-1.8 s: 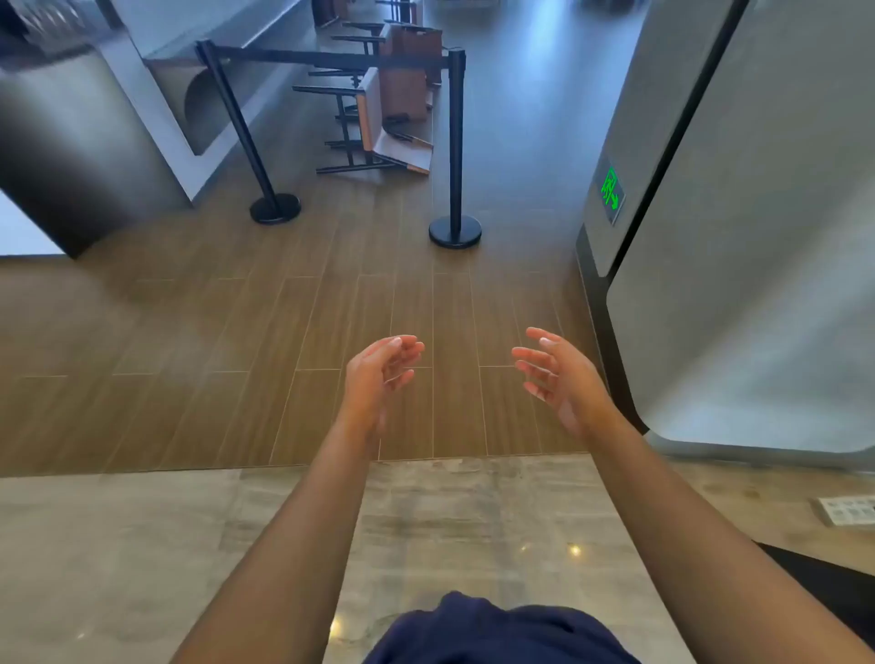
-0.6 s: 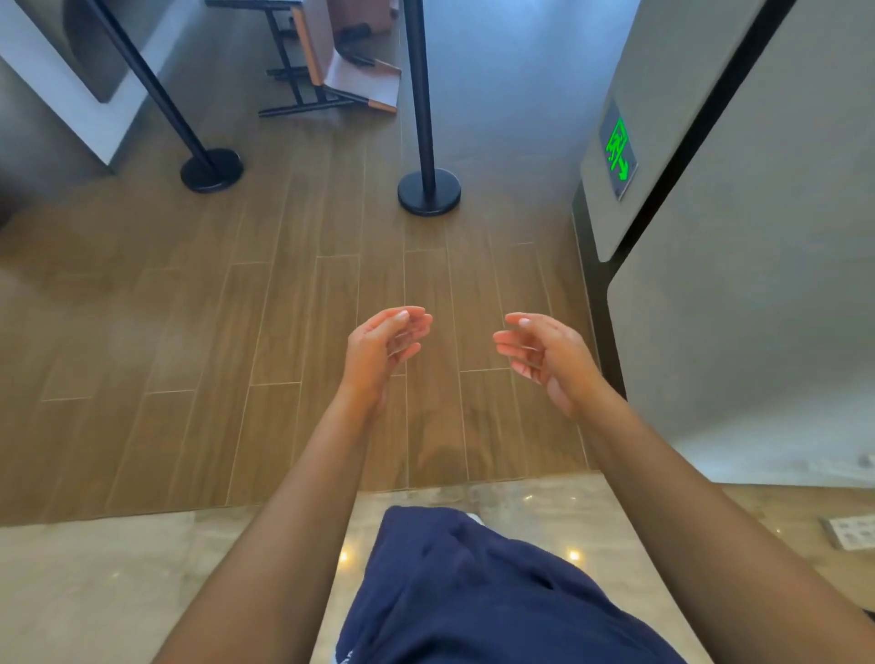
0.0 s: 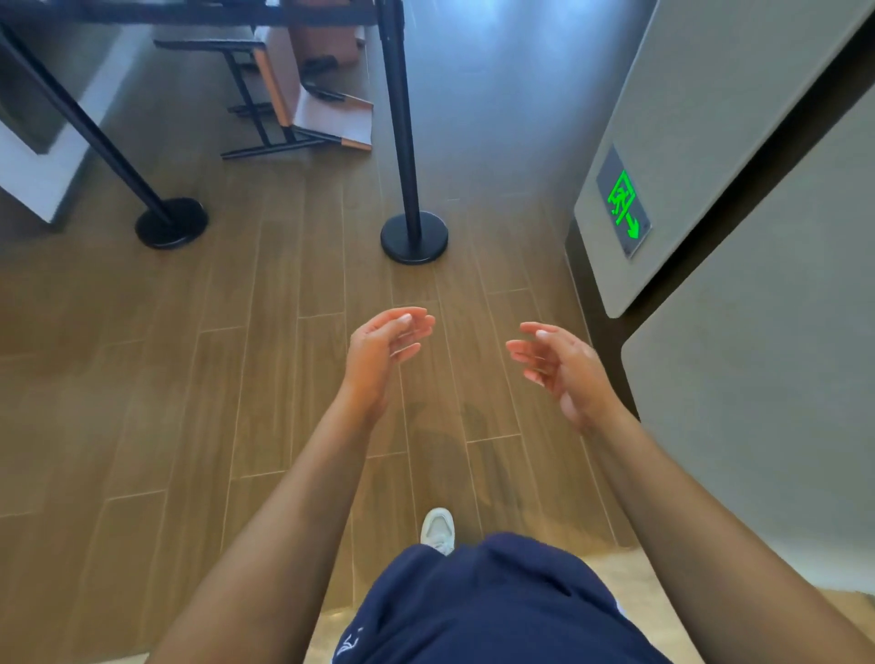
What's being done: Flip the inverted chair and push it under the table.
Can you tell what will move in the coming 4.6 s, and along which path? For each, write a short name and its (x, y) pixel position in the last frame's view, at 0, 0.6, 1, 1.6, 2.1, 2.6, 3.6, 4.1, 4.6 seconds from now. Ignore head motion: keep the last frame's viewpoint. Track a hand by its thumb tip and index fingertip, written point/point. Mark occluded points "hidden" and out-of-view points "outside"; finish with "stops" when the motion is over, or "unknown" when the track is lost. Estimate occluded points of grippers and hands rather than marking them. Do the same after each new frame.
left hand: (406, 319)/(427, 313) (433, 190)/(448, 187) (471, 120)/(483, 118) (483, 48)/(492, 50) outside outside outside outside outside
right hand: (538, 332)/(520, 328) (539, 203)/(525, 198) (563, 135)/(551, 132) (552, 59)/(542, 60) (560, 6)/(549, 11) outside outside outside outside

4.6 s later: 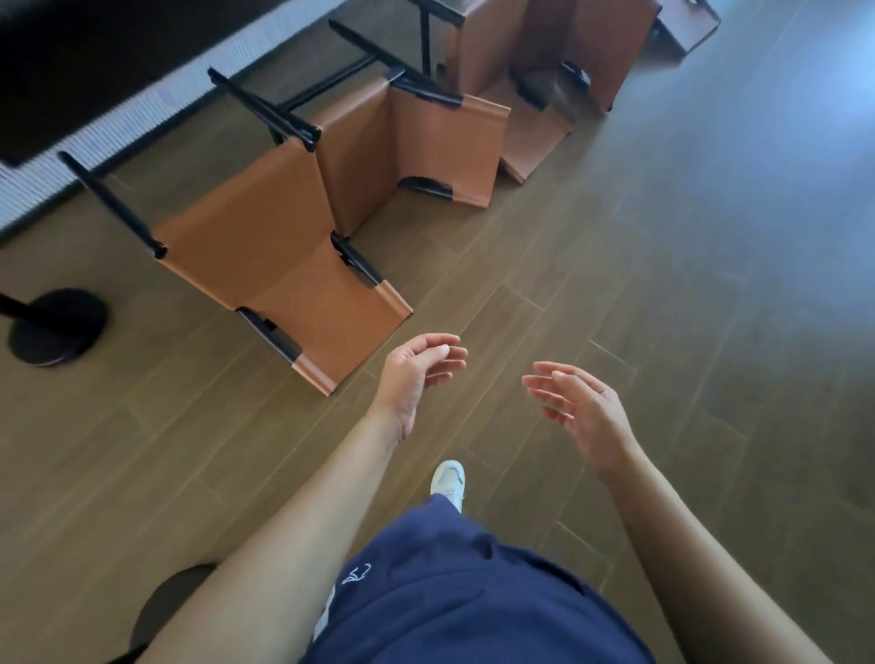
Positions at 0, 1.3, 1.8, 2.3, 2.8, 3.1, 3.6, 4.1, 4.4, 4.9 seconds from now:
left hand: (445, 353)/(461, 344) (388, 272)/(392, 259) (339, 257)/(341, 246) (329, 279)/(327, 272) (337, 315)/(332, 311) (342, 324)/(340, 320) (366, 352)/(360, 341) (373, 353)/(364, 342) (372, 351)/(363, 338) (366, 349)/(357, 331)
right hand: (552, 377)/(533, 369) (455, 207)/(442, 212) (393, 208)/(381, 213) (357, 257)/(350, 261) (364, 302)/(359, 304) (364, 311)/(360, 313) (389, 331)/(385, 335) (387, 330)/(387, 332) (386, 331)/(382, 330) (384, 327)/(378, 325)

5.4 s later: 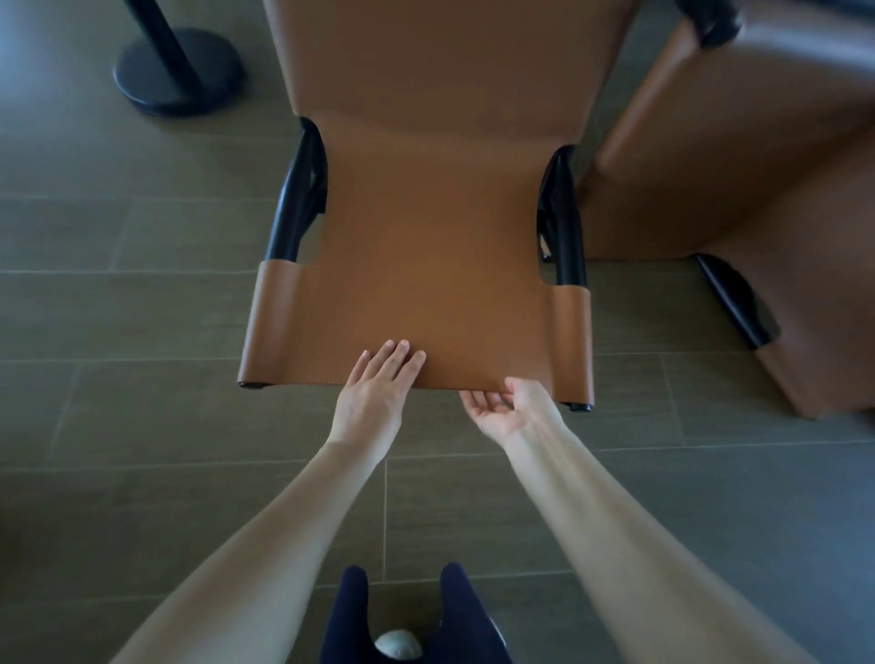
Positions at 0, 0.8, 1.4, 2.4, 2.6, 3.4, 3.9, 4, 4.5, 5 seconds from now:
tan leather chair with black frame: (440, 137) (446, 14) outside outside outside outside outside outside outside outside
left hand: (392, 379)/(417, 336) (365, 139)/(429, 89) outside outside outside outside outside outside outside outside
right hand: (498, 377)/(486, 371) (555, 116)/(537, 133) outside outside outside outside outside outside outside outside

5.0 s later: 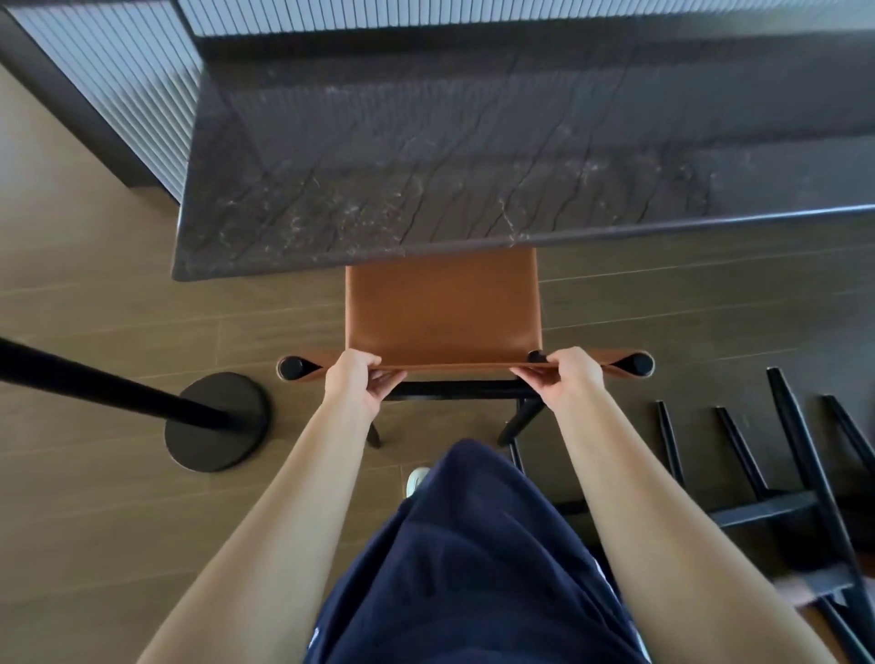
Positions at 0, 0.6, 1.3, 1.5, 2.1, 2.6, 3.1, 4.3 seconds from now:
tan leather chair with black frame: (444, 340) (437, 315) (442, 308) (442, 310) (443, 299) (444, 281) stops
left hand: (382, 367)/(380, 358) (354, 320)/(353, 307) (378, 300)/(377, 288) (377, 294)/(377, 286) (429, 324)/(424, 320) (520, 463)/(513, 431) outside outside
right hand: (545, 371)/(542, 357) (516, 328)/(522, 315) (533, 295)/(530, 294) (540, 288)/(535, 294) (575, 320)/(554, 317) (650, 496)/(623, 473) outside outside

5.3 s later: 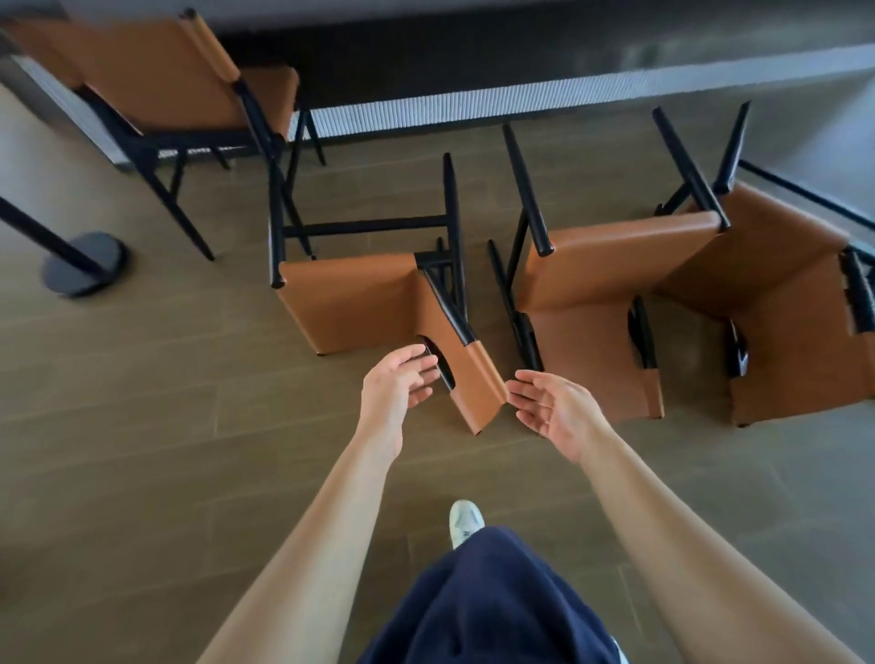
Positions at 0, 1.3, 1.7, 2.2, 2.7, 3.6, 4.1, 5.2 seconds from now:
tan leather chair with black frame: (406, 304) (406, 304) (406, 304) (417, 305) (408, 306) (419, 261) (419, 220) (425, 164)
left hand: (416, 378)/(425, 349) (470, 420)/(470, 400) (468, 428)/(473, 409) (485, 433)/(484, 417) (473, 427)/(467, 420) (469, 373)/(475, 376) (474, 289)/(474, 292) (495, 129)/(490, 146)
right hand: (533, 383)/(515, 378) (516, 415)/(513, 409) (497, 426)/(497, 410) (484, 408)/(487, 418) (474, 416)/(475, 426) (477, 333)/(480, 346) (480, 246)/(482, 250) (489, 97)/(488, 105)

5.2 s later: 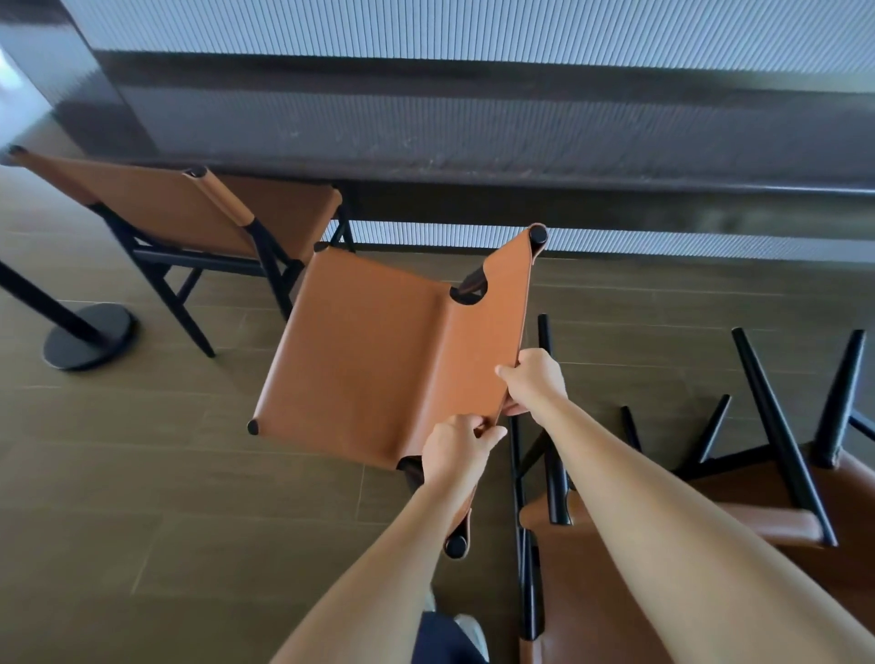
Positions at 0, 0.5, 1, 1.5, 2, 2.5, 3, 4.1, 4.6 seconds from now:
tan leather chair with black frame: (424, 376) (434, 333) (438, 309) (442, 309) (440, 310) (395, 318) (371, 328) (370, 328) (364, 334)
left hand: (500, 423)/(490, 438) (505, 328)/(512, 333) (514, 273)/(519, 281) (522, 271)/(522, 276) (494, 307)/(495, 305) (380, 342)/(390, 342) (328, 360)/(343, 356) (360, 334)/(355, 336) (367, 347)/(358, 339)
right hand: (503, 365)/(501, 374) (526, 288)/(518, 291) (532, 247)/(523, 240) (528, 245)/(532, 239) (524, 237)/(527, 253) (467, 256)/(467, 265) (445, 292)/(443, 283) (451, 285)/(446, 280) (457, 289)/(454, 279)

